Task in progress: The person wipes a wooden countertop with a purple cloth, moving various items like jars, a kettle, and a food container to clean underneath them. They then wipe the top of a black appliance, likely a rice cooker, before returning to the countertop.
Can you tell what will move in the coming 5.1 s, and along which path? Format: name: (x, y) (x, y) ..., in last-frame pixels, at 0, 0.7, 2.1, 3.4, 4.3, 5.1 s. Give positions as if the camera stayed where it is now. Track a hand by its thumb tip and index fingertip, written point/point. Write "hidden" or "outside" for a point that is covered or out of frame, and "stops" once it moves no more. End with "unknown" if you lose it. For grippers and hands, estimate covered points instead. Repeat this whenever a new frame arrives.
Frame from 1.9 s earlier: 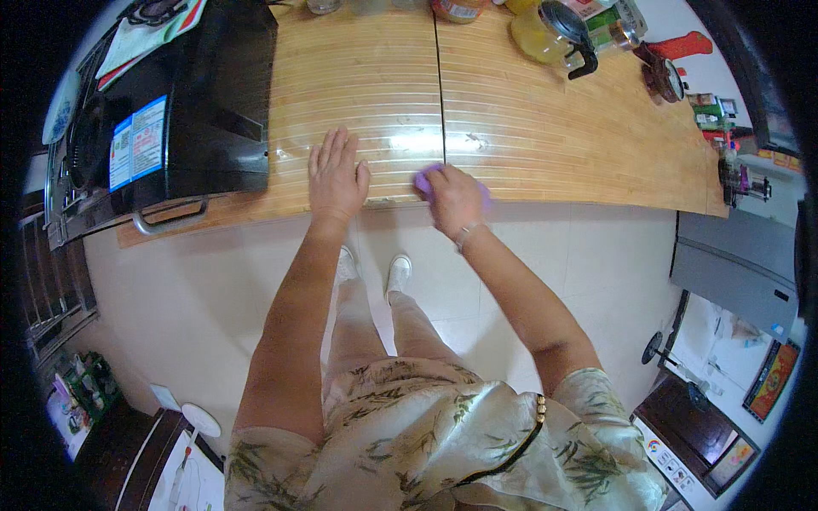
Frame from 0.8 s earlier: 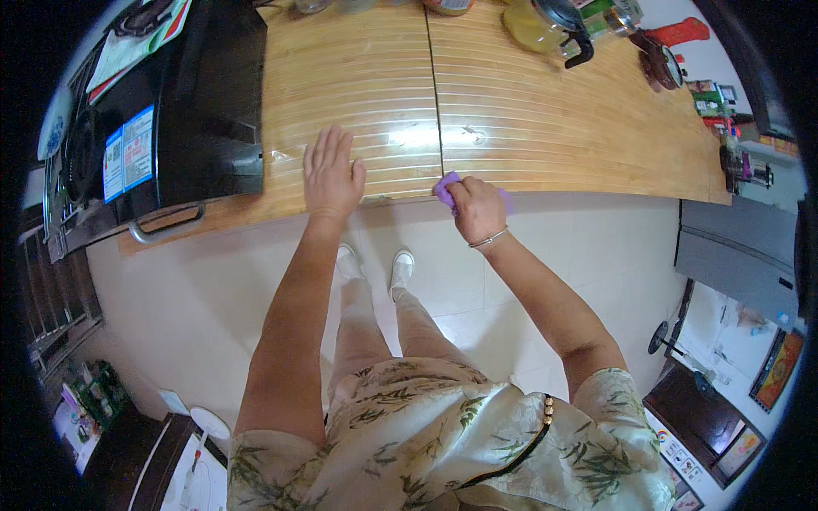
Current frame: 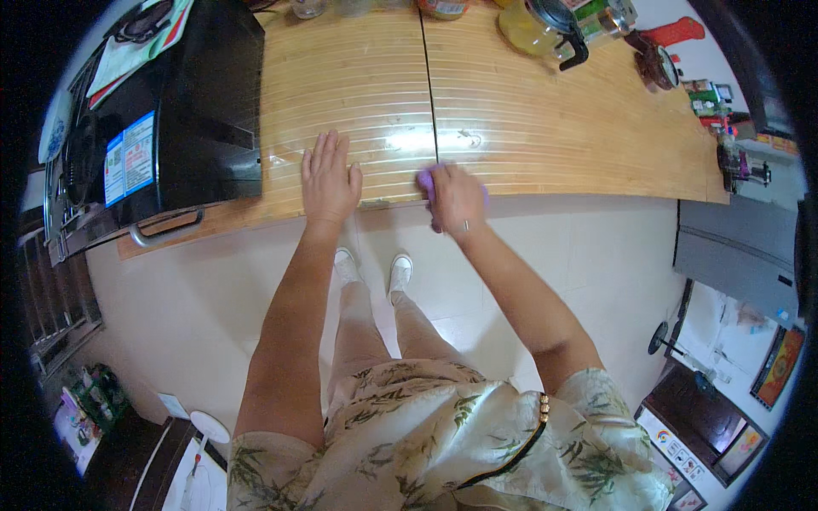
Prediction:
purple cloth: (435, 189) (437, 177) (462, 231) (436, 214) (442, 195) (451, 193)
right hand: (434, 191)/(435, 179) (440, 184)/(440, 172) (476, 207)/(456, 202) (443, 212)/(439, 191) (448, 195)/(442, 175) (452, 201)/(450, 180)

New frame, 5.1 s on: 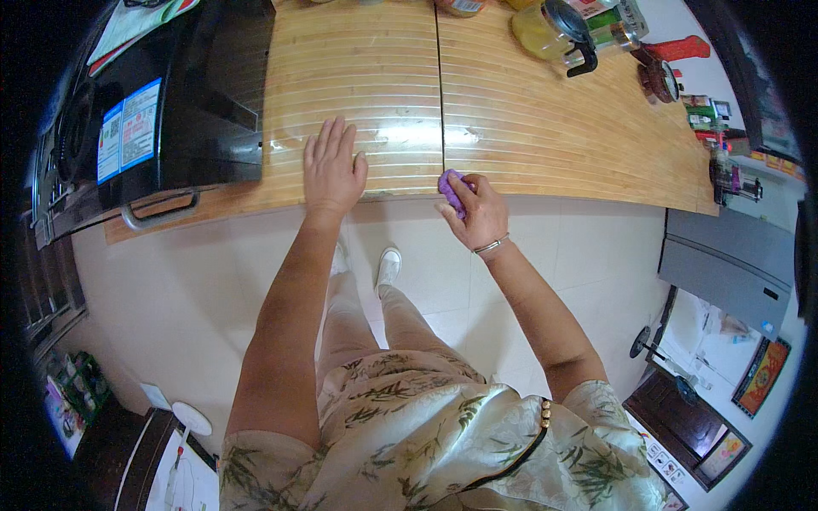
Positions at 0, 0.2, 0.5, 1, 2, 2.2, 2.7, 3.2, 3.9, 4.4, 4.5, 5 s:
purple cloth: (451, 189) (447, 197) (444, 190) (442, 212) (446, 215) (462, 227) (470, 230) (450, 188) (453, 193) (432, 191) (403, 203) (435, 204)
right hand: (453, 197)/(451, 176) (446, 188)/(449, 177) (439, 169)/(446, 169) (442, 190)/(446, 187) (444, 195)/(447, 192) (473, 193)/(468, 193) (483, 194)/(470, 189) (443, 152)/(444, 150) (453, 190)/(453, 183) (431, 191)/(431, 188) (406, 195)/(404, 191) (443, 189)/(441, 186)

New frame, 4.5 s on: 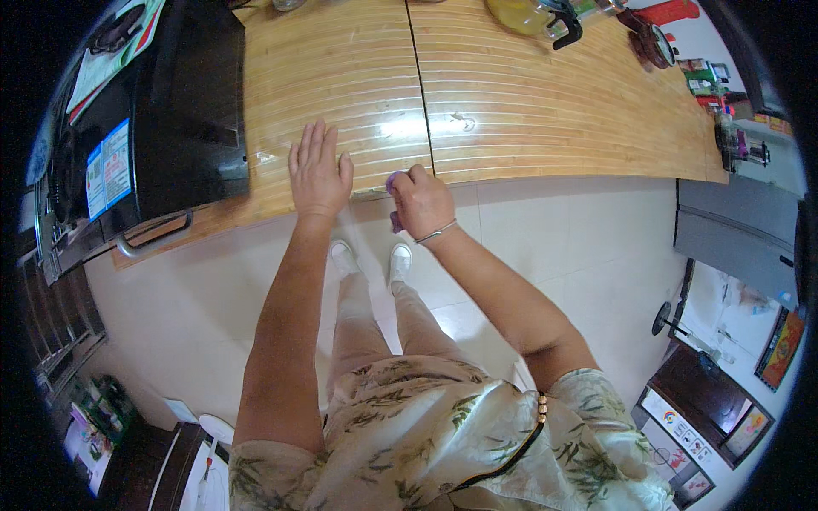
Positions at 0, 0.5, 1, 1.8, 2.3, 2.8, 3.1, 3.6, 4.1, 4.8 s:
purple cloth: (396, 198) (430, 196) (441, 193) (429, 196) (451, 198) (468, 188) (475, 178) (485, 164) (579, 162) (480, 152)
left hand: (343, 155)/(331, 127) (343, 155)/(330, 127) (342, 156)/(331, 129) (342, 156)/(332, 126) (336, 156)/(325, 129) (329, 152)/(318, 124) (329, 155)/(318, 128) (322, 155)/(310, 129) (320, 159)/(311, 131) (337, 161)/(326, 132)
right hand: (398, 190)/(396, 186) (436, 179)/(434, 177) (445, 180)/(446, 177) (437, 185)/(437, 180) (461, 177)/(462, 174) (477, 169)/(478, 167) (424, 179)/(427, 174) (491, 166)/(489, 171) (579, 158)/(579, 159) (482, 146)/(484, 147)

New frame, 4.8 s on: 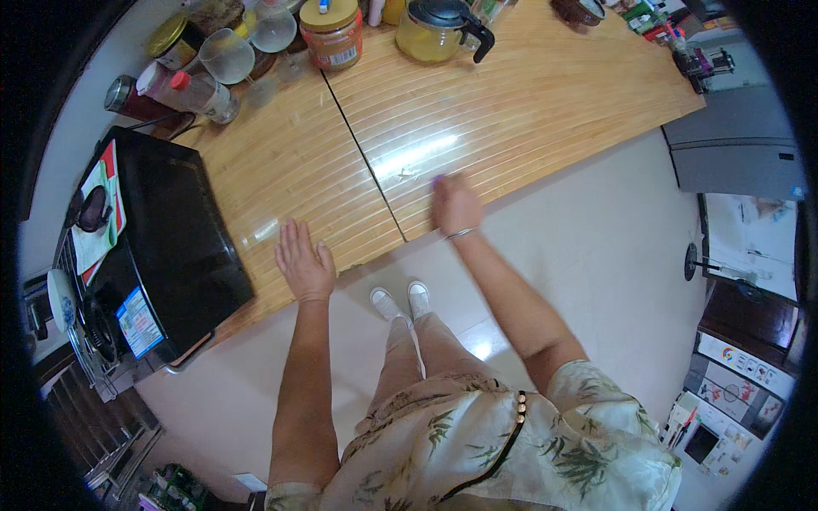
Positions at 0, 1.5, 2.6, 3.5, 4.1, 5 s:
purple cloth: (440, 192) (399, 207) (368, 158) (404, 221) (387, 184) (385, 186)
right hand: (440, 186)/(442, 185) (387, 190)/(385, 187) (360, 139)/(358, 136) (389, 212)/(391, 205) (375, 171)/(373, 168) (371, 162)/(367, 159)

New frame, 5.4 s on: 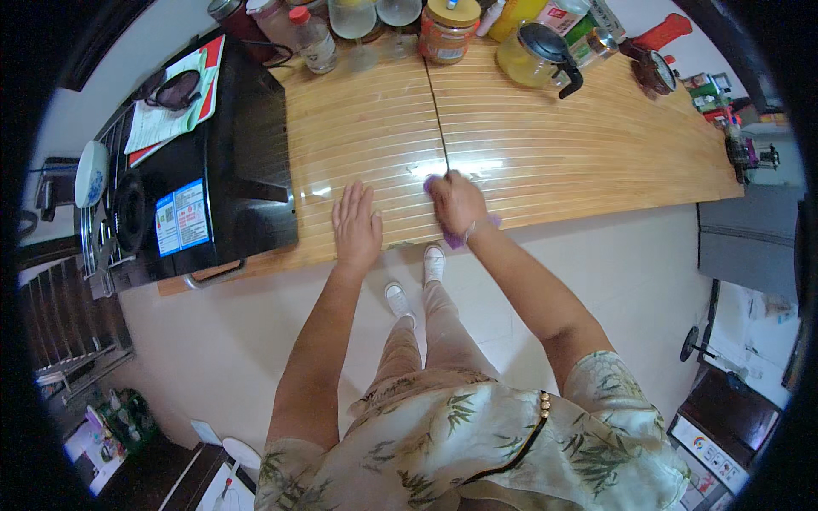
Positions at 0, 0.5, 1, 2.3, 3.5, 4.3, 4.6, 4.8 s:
purple cloth: (450, 217) (420, 222) (422, 217) (511, 214) (451, 179) (450, 163) (461, 234) (488, 234)
left hand: (376, 214)/(369, 189) (348, 223)/(336, 197) (350, 227)/(339, 201) (343, 221)/(337, 198) (346, 230)/(336, 203) (346, 229)/(336, 204) (345, 218)/(336, 193) (346, 219)/(337, 194)
right hand: (442, 196)/(436, 191) (412, 203)/(410, 198) (414, 190)/(412, 185) (496, 219)/(497, 216) (449, 152)/(446, 149) (446, 140)/(443, 134) (470, 240)/(466, 233) (488, 227)/(484, 221)

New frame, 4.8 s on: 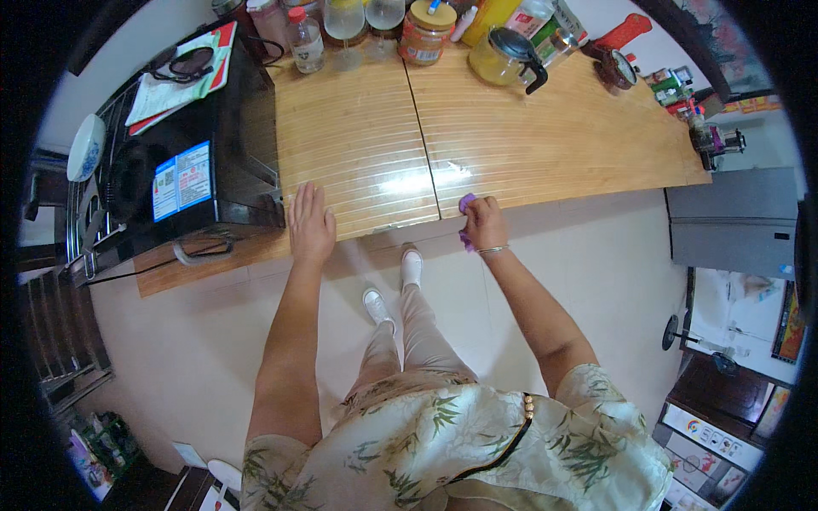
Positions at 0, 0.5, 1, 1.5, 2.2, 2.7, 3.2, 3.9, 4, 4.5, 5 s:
purple cloth: (467, 220) (462, 218) (430, 251) (442, 250) (387, 193) (399, 188) (392, 207) (432, 180) (428, 184) (403, 196) (440, 147)
left hand: (329, 211)/(320, 187) (327, 213)/(319, 189) (330, 209)/(323, 188) (412, 238)/(415, 231) (417, 212)/(411, 195) (429, 190)/(415, 187) (440, 217)/(438, 200) (452, 169)/(442, 147) (463, 186)/(454, 161) (428, 203)/(420, 175) (479, 161)/(480, 135)
right hand: (466, 214)/(462, 208) (455, 219)/(454, 216) (441, 217)/(420, 212) (469, 221)/(453, 216) (540, 209)/(532, 211) (529, 183)/(523, 186) (530, 180)/(525, 184) (556, 182)/(550, 182) (558, 189)/(552, 188) (561, 187)/(559, 182) (539, 175)/(554, 160)

